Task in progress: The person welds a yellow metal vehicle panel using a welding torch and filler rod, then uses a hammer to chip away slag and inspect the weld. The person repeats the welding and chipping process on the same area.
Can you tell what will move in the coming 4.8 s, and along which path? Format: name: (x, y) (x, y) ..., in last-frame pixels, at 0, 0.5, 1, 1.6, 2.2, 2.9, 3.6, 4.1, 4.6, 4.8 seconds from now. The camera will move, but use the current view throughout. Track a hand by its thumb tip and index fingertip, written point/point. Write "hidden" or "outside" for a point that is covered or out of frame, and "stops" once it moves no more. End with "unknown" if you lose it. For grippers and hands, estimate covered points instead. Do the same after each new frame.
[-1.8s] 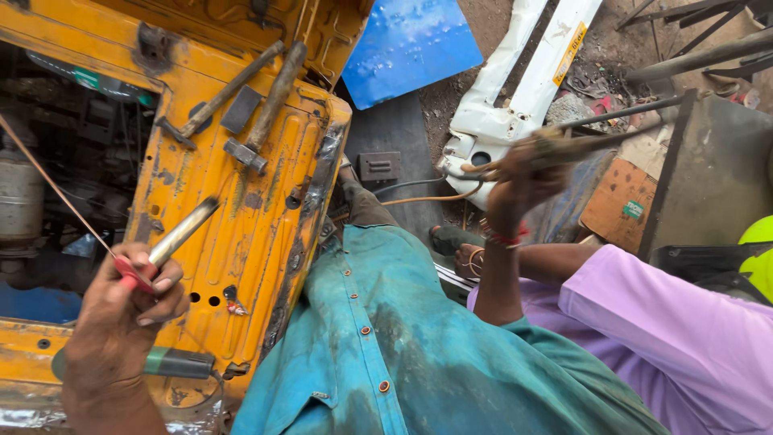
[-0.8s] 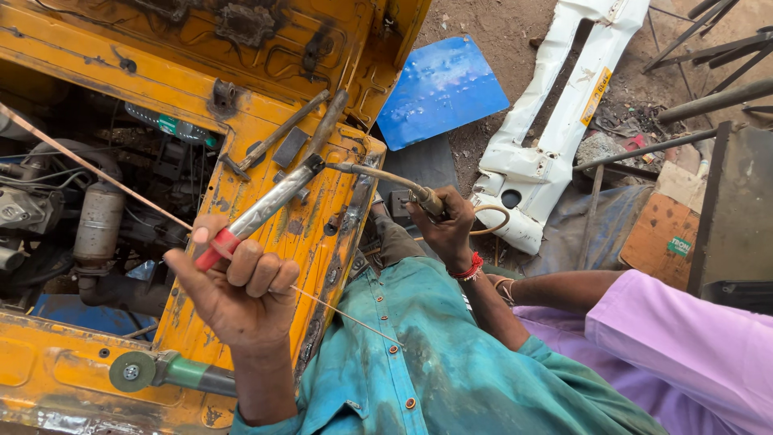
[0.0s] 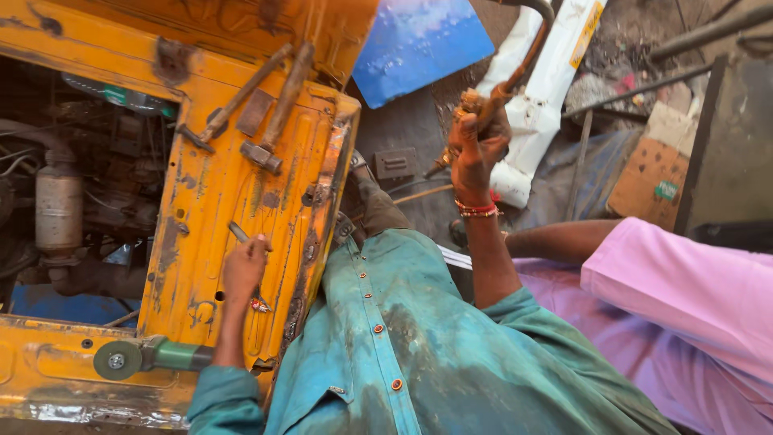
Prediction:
gas welding torch: (498, 97) (487, 143) (440, 200) (400, 210) (395, 217) (393, 216) (391, 217) (390, 223) stops
thin filler rod: hidden hidden (126, 157) (188, 176) (271, 202) (288, 214) (283, 220) (291, 219) (294, 219) (299, 216)
silver gas lighter with red handle: (240, 234) (270, 255) (279, 254) stops
left hand: (260, 238)/(267, 247) (255, 259)/(263, 258) (161, 233)/(157, 205) (175, 209)/(169, 198) (255, 209)/(223, 230) (290, 204)/(256, 238) (281, 207)/(259, 228) (276, 208)/(276, 226) (284, 207)/(280, 229) (291, 203)/(286, 226)
right hand: (467, 117)/(477, 99) (463, 156)/(461, 145) (425, 213)/(427, 205) (395, 226)/(401, 215) (386, 233)/(399, 234) (387, 230)/(394, 216) (385, 233)/(392, 218) stops

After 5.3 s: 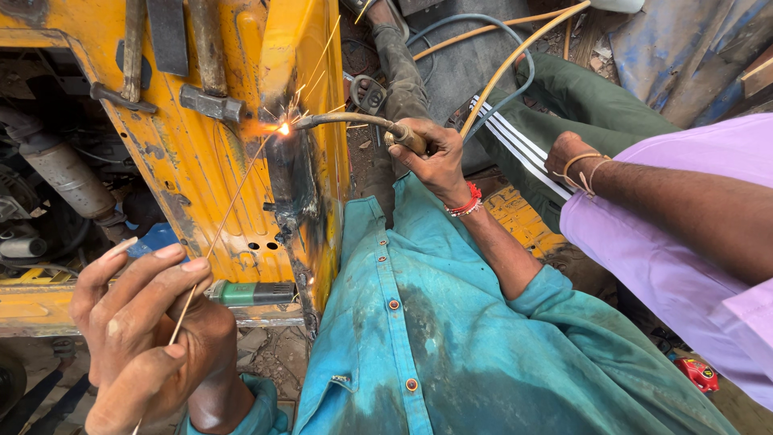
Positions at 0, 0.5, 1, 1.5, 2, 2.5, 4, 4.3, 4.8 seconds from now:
thin filler rod: (197, 280) (202, 280) (201, 277) (208, 276) (214, 276) (224, 277) (213, 279) stops
left hand: (215, 283)/(181, 334) (217, 298)/(195, 308) (217, 288)/(185, 336) (220, 302)/(191, 340) (229, 293)/(204, 333) (231, 300)/(207, 349) (220, 283)/(205, 310) (219, 285)/(202, 323) (234, 281)/(212, 315)

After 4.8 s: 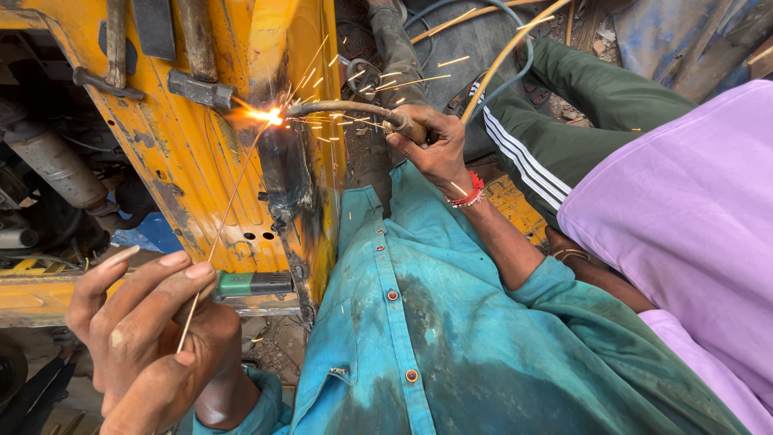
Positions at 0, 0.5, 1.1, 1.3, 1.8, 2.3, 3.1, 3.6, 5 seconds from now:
thin filler rod: (204, 275) (200, 275) (192, 269) (186, 267) (178, 262) (174, 255) (173, 250) (168, 247) (172, 253)
left hand: (222, 278)/(199, 314) (206, 273)/(188, 332) (178, 279)/(171, 327) (179, 277)/(162, 323) (171, 256)/(142, 312) (159, 244)/(141, 301) (153, 230)/(149, 301) (156, 229)/(146, 294) (165, 230)/(160, 288)
right hand: (390, 139)/(395, 117) (393, 137)/(398, 115) (392, 136)/(398, 113) (395, 135)/(399, 111) (397, 132)/(402, 108) (399, 131)/(404, 106) (400, 127)/(406, 102) (402, 125)/(408, 101) (406, 131)/(409, 105)

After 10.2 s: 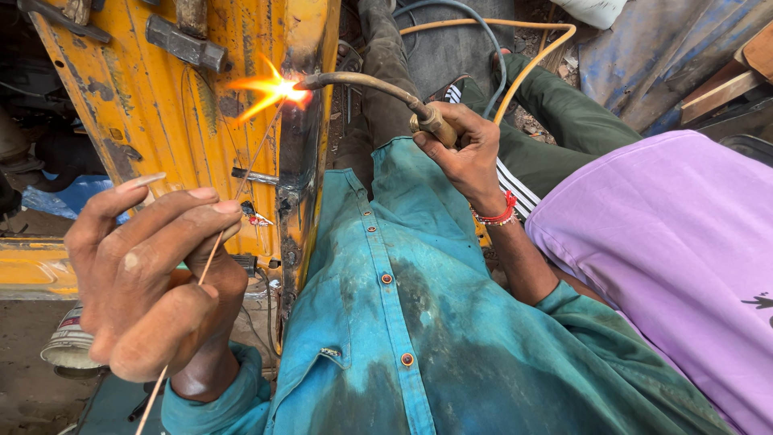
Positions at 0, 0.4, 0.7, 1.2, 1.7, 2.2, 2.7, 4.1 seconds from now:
thin filler rod: (214, 250) (213, 251) (209, 249) (203, 248) (206, 246) (203, 245) (203, 246) (154, 224)
left hand: (196, 209)/(197, 292) (196, 207)/(193, 292) (193, 207)/(192, 295) (196, 208)/(193, 294) (198, 207)/(195, 291) (200, 214)/(194, 292) (213, 217)/(198, 294) (134, 236)/(135, 241)
right hand: (416, 139)/(423, 112) (416, 139)/(423, 112) (414, 139)/(421, 113) (414, 140)/(421, 113) (413, 140)/(421, 112) (413, 139)/(421, 111) (412, 140)/(419, 112) (431, 132)/(444, 105)

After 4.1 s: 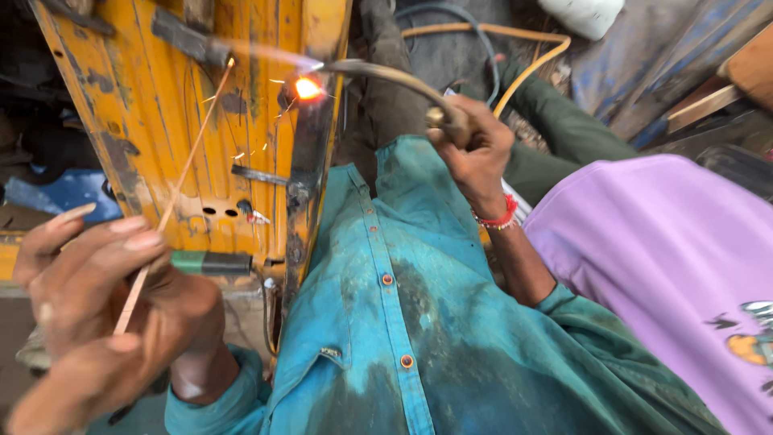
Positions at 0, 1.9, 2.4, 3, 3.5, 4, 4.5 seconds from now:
gas welding torch: (441, 106) hidden hidden hidden hidden outside outside
thin filler rod: (167, 217) (97, 111) stops
small chipping hammer with wooden handle: (79, 8) (79, 8) outside outside outside (215, 55) (220, 60)
left hand: (136, 229)/(137, 235) (179, 204)/(194, 191) (158, 187)/(167, 173) outside outside/(26, 34) (196, 95)/(204, 48) (215, 93)/(217, 49)

